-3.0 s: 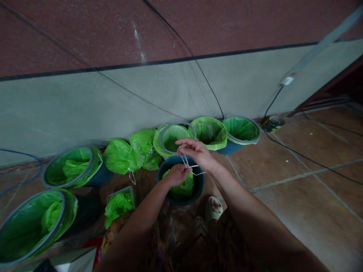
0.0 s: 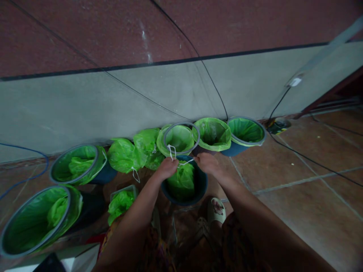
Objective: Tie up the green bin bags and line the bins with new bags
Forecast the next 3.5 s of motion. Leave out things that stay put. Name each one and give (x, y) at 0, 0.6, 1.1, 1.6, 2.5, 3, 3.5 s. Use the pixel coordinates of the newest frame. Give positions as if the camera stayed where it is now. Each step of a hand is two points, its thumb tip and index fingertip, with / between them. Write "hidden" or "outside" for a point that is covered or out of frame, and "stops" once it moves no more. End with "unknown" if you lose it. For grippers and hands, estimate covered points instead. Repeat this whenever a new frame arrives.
left hand: (179, 162)/(178, 168) (176, 154)/(178, 160) (184, 160)/(180, 159) (185, 166)/(186, 168) (184, 158)/(185, 162) (182, 164)/(185, 163) (184, 162)/(184, 157)
right hand: (194, 157)/(197, 163) (187, 149)/(190, 157) (187, 157)/(188, 154) (179, 163)/(181, 161) (188, 162)/(186, 165) (189, 168)/(189, 172) (186, 163)/(185, 167)

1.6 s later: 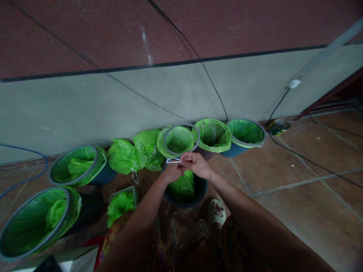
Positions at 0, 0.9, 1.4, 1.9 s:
left hand: (185, 168)/(186, 169) (184, 159)/(185, 164) (182, 165)/(184, 164) (183, 163)/(184, 158)
right hand: (179, 164)/(181, 162) (188, 164)/(186, 166) (189, 169)/(189, 173) (186, 165)/(185, 168)

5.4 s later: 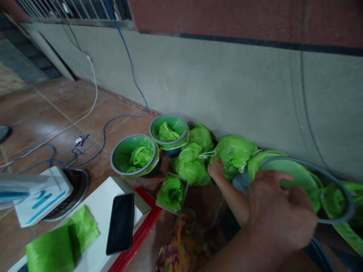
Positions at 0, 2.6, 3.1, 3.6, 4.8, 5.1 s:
filled green drawstring bin bag: (192, 165) (204, 175) stops
empty green bin bag: hidden (351, 259) outside outside outside outside
left hand: (299, 188)/(298, 179) (330, 252)/(331, 232) outside outside (294, 200)/(267, 165) outside
right hand: (207, 163)/(206, 155) outside outside unknown

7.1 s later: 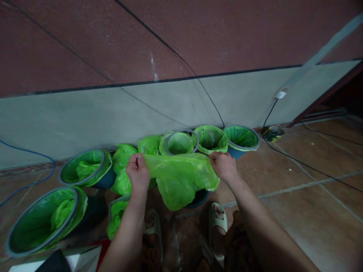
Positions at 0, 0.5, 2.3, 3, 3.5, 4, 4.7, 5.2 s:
empty green bin bag: (179, 178) (184, 186) (199, 172) (179, 171) (182, 173) (186, 181) (178, 177) (167, 177)
left hand: (140, 155)/(144, 157) (176, 164)/(178, 158) (177, 180)/(176, 183) (165, 166)/(164, 168) (169, 162)/(168, 160) (181, 169)/(183, 170) (144, 165)/(141, 163) (121, 160)/(113, 162)
right hand: (213, 159)/(209, 159) (180, 167)/(178, 166) (231, 142)/(231, 146) (180, 172)/(176, 173) (190, 161)/(189, 163) (184, 165)/(185, 163) (201, 167)/(200, 163) (212, 162)/(207, 156)

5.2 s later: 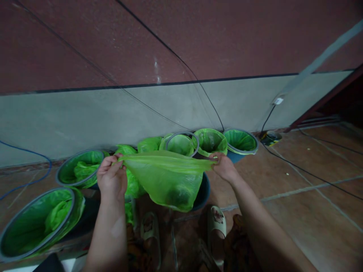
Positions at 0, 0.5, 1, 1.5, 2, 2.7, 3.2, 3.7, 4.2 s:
empty green bin bag: (169, 179) (162, 181) (160, 182) (157, 144) (183, 185) outside outside outside outside
left hand: (123, 161)/(116, 163) (126, 162)/(119, 163) (129, 163)/(122, 164) (65, 120)/(55, 108) unknown
right hand: (213, 165)/(208, 159) (200, 169)/(199, 161) (198, 168)/(195, 163) (244, 102)/(240, 98) (239, 232)/(232, 241) outside (143, 269)/(143, 252) (154, 257)/(154, 244) (200, 197)/(197, 175)

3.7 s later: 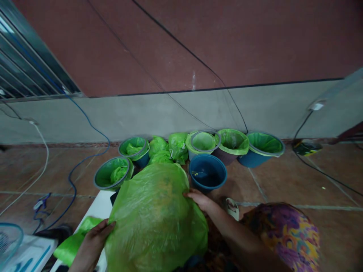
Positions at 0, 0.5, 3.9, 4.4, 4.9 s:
empty green bin bag: (156, 219) (169, 190) (178, 210) (173, 209) (168, 205)
right hand: (184, 195)/(183, 192) (219, 158)/(218, 149) (212, 191)/(204, 196) (209, 207)/(202, 204) (202, 202)/(199, 203)

